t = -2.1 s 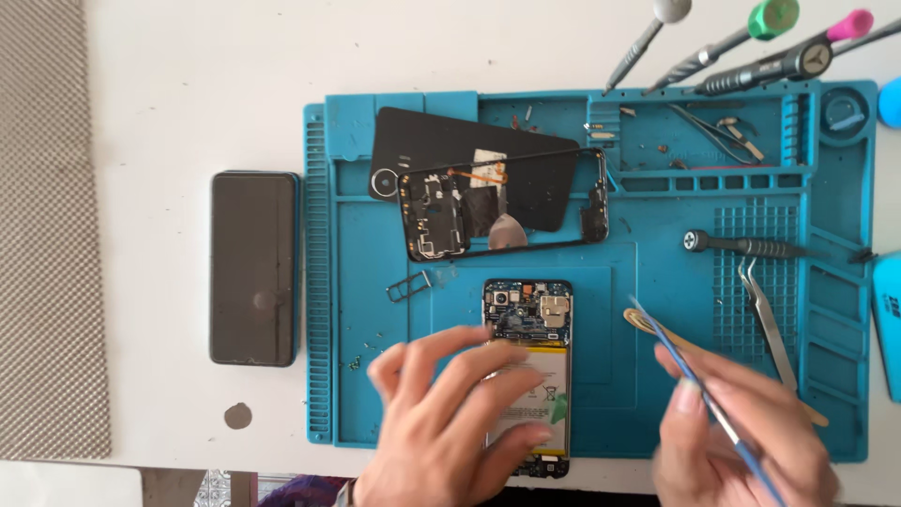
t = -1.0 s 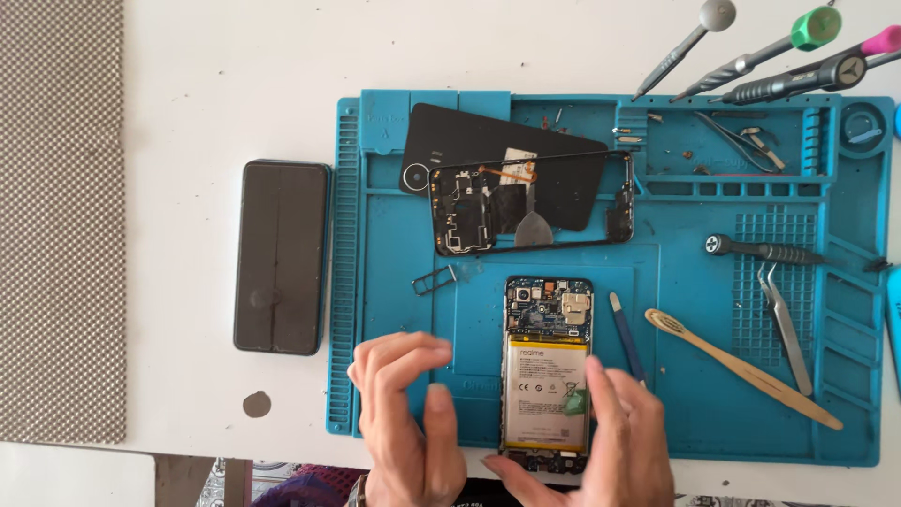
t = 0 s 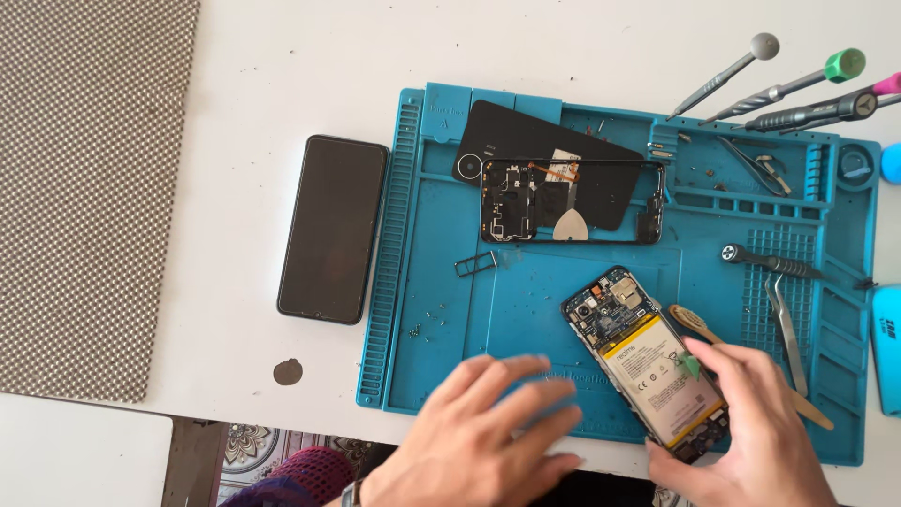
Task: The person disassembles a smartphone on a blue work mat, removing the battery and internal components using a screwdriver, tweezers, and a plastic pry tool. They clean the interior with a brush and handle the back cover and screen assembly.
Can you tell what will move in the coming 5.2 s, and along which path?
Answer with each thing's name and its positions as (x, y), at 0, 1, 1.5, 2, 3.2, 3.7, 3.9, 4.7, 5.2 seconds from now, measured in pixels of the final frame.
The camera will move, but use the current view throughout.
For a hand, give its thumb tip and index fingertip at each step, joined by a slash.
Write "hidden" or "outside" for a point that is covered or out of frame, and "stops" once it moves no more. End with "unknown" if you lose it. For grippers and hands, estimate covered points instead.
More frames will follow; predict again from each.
opened smartphone body: (650, 363) (360, 350) (368, 336) (360, 334) (288, 320) (336, 308) (351, 307) (352, 291) (350, 294)
white and yellow phone battery: (660, 377) (386, 358) (393, 341) (384, 341) (314, 320) (358, 312) (369, 313) (373, 293) (369, 296)
bamboo toothbrush: (746, 363) (755, 346) (615, 325) (673, 370) (479, 369) (817, 349) (836, 366) (650, 404) (594, 500)
gray precision screwdriver: (794, 268) (794, 268) (794, 268) (794, 268) (794, 268) (794, 268) (794, 268) (595, 312) (525, 405)
left hand: (576, 458)/(571, 412) (259, 404)/(292, 271) (267, 383)/(309, 266) (255, 377)/(303, 264) (192, 370)/(233, 269) (239, 347)/(281, 239) (254, 321)/(299, 240) (262, 323)/(294, 227) (261, 325)/(294, 231)
right hand: (659, 449)/(697, 341) (770, 368)/(791, 354) (626, 349)/(631, 338) (690, 409)/(690, 397) (482, 364)/(472, 339) (780, 342)/(812, 322) (805, 345)/(841, 323) (609, 350)/(632, 325) (548, 439)/(563, 428)

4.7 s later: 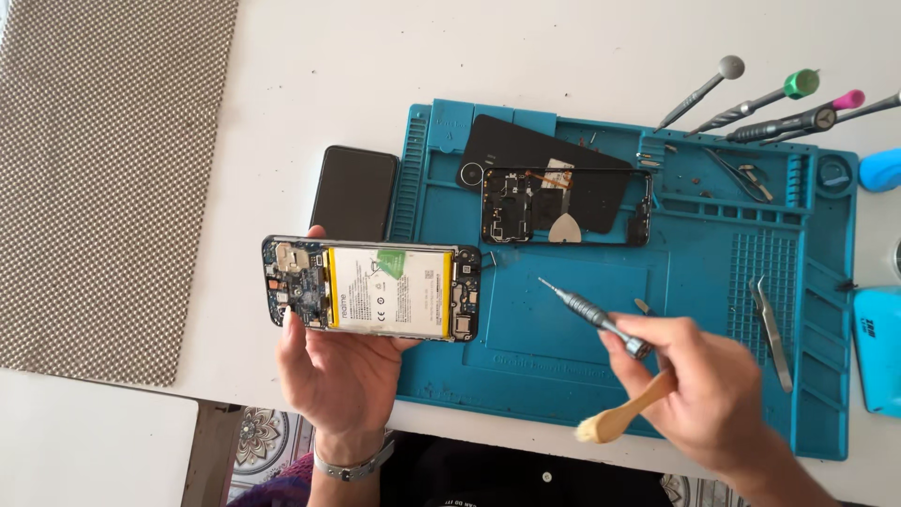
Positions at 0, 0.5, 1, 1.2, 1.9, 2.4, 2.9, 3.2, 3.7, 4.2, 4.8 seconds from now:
opened smartphone body: (372, 287) (372, 290) (372, 289) (366, 293) (342, 297) (343, 296) (301, 297) (319, 294) (349, 299) (392, 328) (456, 320)
white and yellow phone battery: (390, 290) (388, 292) (389, 291) (381, 295) (357, 300) (358, 298) (316, 299) (334, 296) (366, 301) (418, 336) (483, 329)
bamboo toothbrush: (645, 399) (597, 492) (551, 476) (549, 476) (477, 445) (445, 433) (431, 419) (412, 414) (604, 286) (649, 405) (585, 432)
gray precision screwdriver: (593, 314) (527, 402) (513, 376) (500, 372) (458, 358) (423, 360) (436, 345) (419, 353) (450, 363) stops
left hand: (289, 315)/(317, 231) (287, 318)/(317, 235) (288, 314)/(319, 234) (283, 321)/(310, 239) (251, 332)/(284, 243) (253, 329)/(288, 247) (206, 346)/(236, 253) (225, 336)/(257, 248) (257, 331)/(294, 246) (295, 380)/(338, 259) (370, 369)/(409, 263)
right hand: (606, 348)/(627, 325) (550, 435)/(564, 422) (532, 403)/(547, 399) (510, 400)/(527, 404) (471, 384)/(482, 376) (439, 381)/(455, 377) (435, 379)/(448, 376) (408, 392)/(427, 379) (612, 319)/(602, 279) (678, 448)/(631, 399) (626, 449)/(587, 398)

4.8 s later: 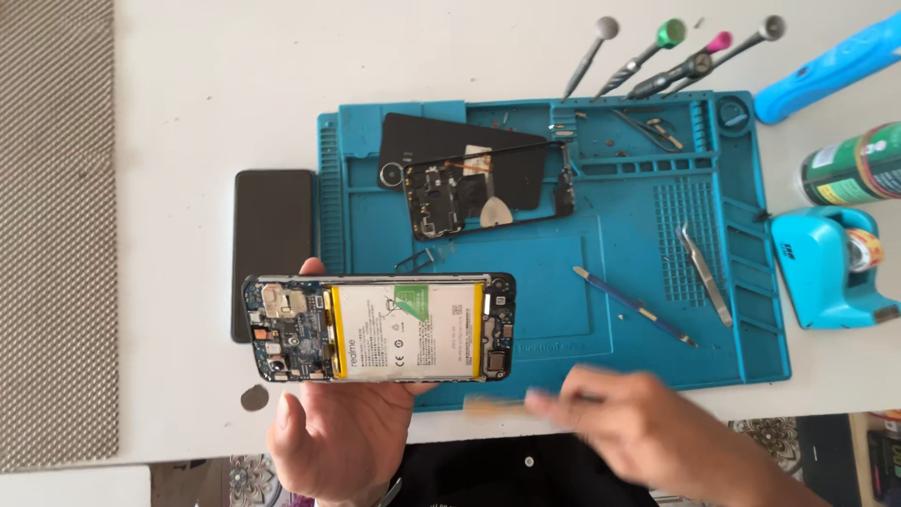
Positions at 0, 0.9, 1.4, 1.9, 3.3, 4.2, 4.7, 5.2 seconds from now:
opened smartphone body: (379, 328) (490, 320) (517, 330) (544, 314) (513, 293) (517, 292) (531, 302) (528, 295)
white and yellow phone battery: (407, 331) (520, 323) (539, 333) (558, 314) (547, 310) stops
blue craft knife: (633, 306) (669, 291) (669, 253) stops
bamboo toothbrush: (542, 407) (664, 301) (683, 299) (647, 237) stops
left hand: (284, 399)/(324, 279) (435, 354)/(443, 262) (477, 355)/(482, 293) (518, 366)/(449, 280) (522, 346)/(472, 289) (520, 341)/(479, 292) (519, 356)/(481, 301) (541, 350)/(488, 278)
right hand: (577, 416)/(529, 375) (679, 333)/(675, 293) (558, 388)/(561, 285) (585, 359)/(567, 270) (521, 312)/(495, 282) (529, 304)/(493, 270) (611, 331)/(592, 238) (570, 284)/(559, 251)

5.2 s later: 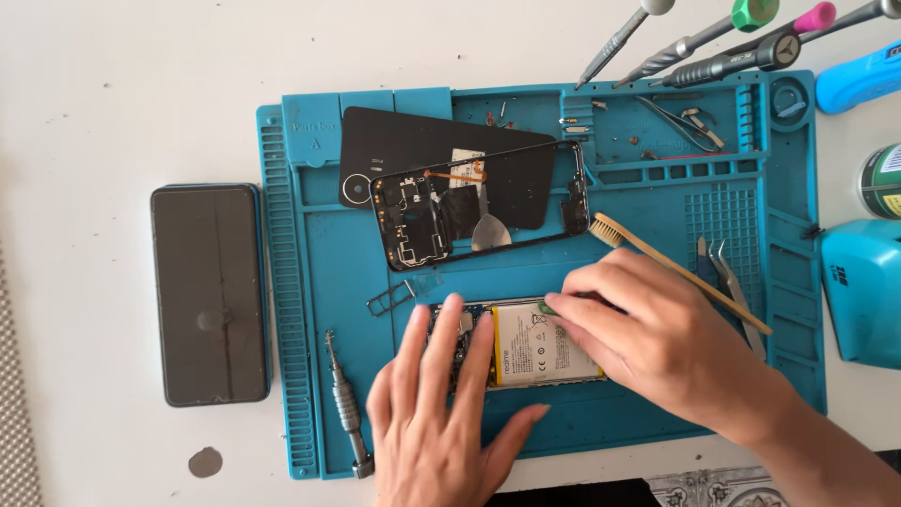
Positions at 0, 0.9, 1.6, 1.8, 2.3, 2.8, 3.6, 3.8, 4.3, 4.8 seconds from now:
opened smartphone body: (521, 342) (531, 350) (526, 351) (529, 351) (522, 349) (528, 348) (528, 348) (528, 348) (528, 348) (542, 357)
white and yellow phone battery: (543, 342) (697, 230) (684, 228) (688, 227) (698, 225) stops
left hand: (534, 406)/(473, 323) (519, 403)/(461, 325) (508, 401)/(472, 351) (511, 403)/(465, 351) (513, 412)/(475, 421) (524, 427)/(467, 466) (525, 428)/(479, 440) (527, 436)/(482, 423) (489, 450)/(463, 417) (479, 453)/(453, 429)
right hand: (571, 333)/(559, 298) (778, 207)/(770, 210) (688, 225)/(721, 194) (686, 228)/(725, 191) (575, 335)/(572, 303) (629, 307)/(606, 282) (616, 321)/(600, 289) (609, 335)/(597, 297) (582, 406)/(568, 297) (589, 408)/(577, 309)

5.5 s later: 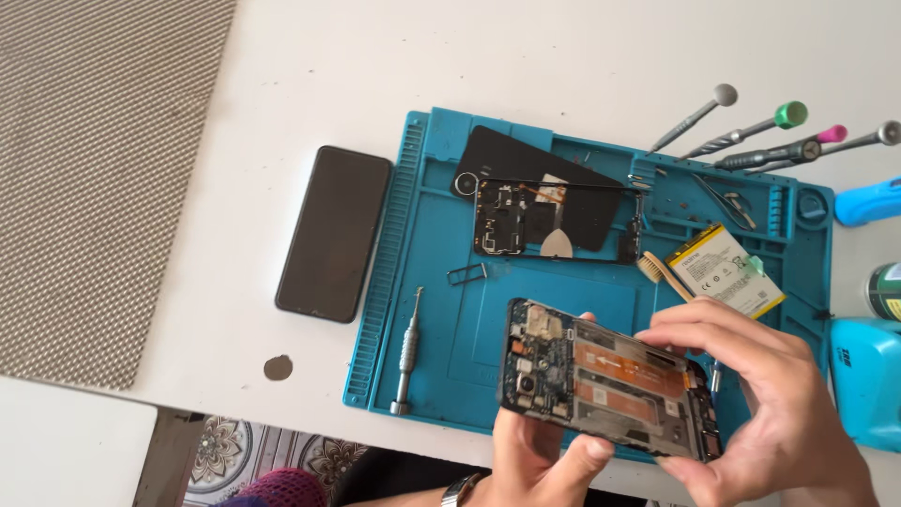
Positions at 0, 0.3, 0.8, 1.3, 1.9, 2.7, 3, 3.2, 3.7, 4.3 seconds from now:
opened smartphone body: (608, 383) (609, 375) (622, 375) (606, 365) (593, 347) (597, 340) (596, 339) (594, 334) (583, 333) (582, 348)
left hand: (606, 438)/(555, 331) (612, 428)/(575, 334) (614, 422)/(598, 344) (552, 427)/(515, 324) (545, 394)/(509, 319) (569, 386)/(555, 306) (564, 379)/(555, 307) (563, 377)/(563, 315) (532, 378)/(580, 360) (539, 382)/(594, 379)
right hand: (668, 454)/(659, 340) (678, 456)/(667, 338) (695, 460)/(671, 341) (651, 436)/(666, 333) (627, 404)/(626, 316) (585, 387)/(593, 372) (598, 375)/(604, 361) (602, 363)/(612, 347) (606, 344)/(611, 324) (627, 416)/(633, 392)

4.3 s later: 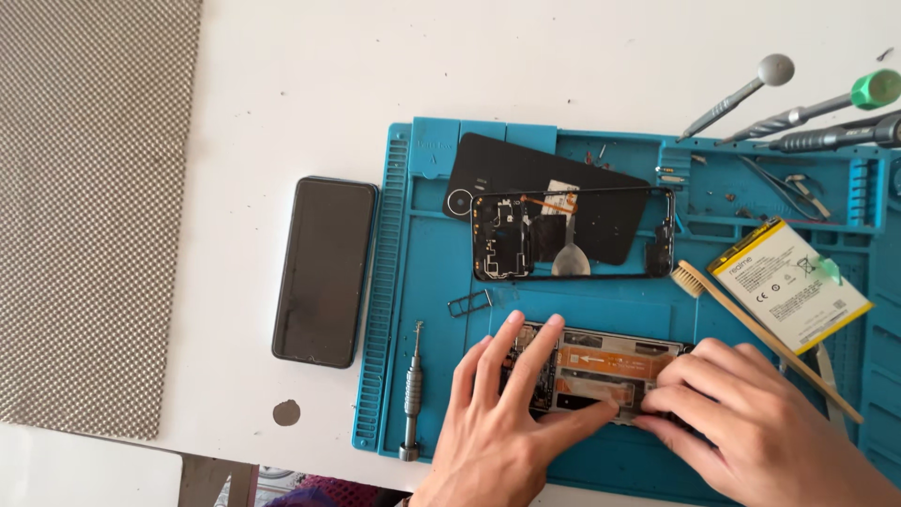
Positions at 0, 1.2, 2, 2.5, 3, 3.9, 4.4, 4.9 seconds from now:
black phone midframe: (572, 234) (572, 234) (572, 234) (572, 234) (568, 241) (569, 244) (573, 258) (681, 287)
left hand: (548, 414)/(610, 413) (568, 421)/(597, 416) (556, 421)/(586, 420) (549, 420)/(579, 419) (578, 439)/(570, 423) (587, 441)/(569, 417) stops
right hand: (656, 439)/(663, 412) (641, 434)/(643, 401) (624, 398)/(632, 344) (567, 180)/(579, 173) (566, 169)/(569, 148) (585, 305)/(597, 200) (590, 329)/(607, 210) (742, 336)/(658, 248)

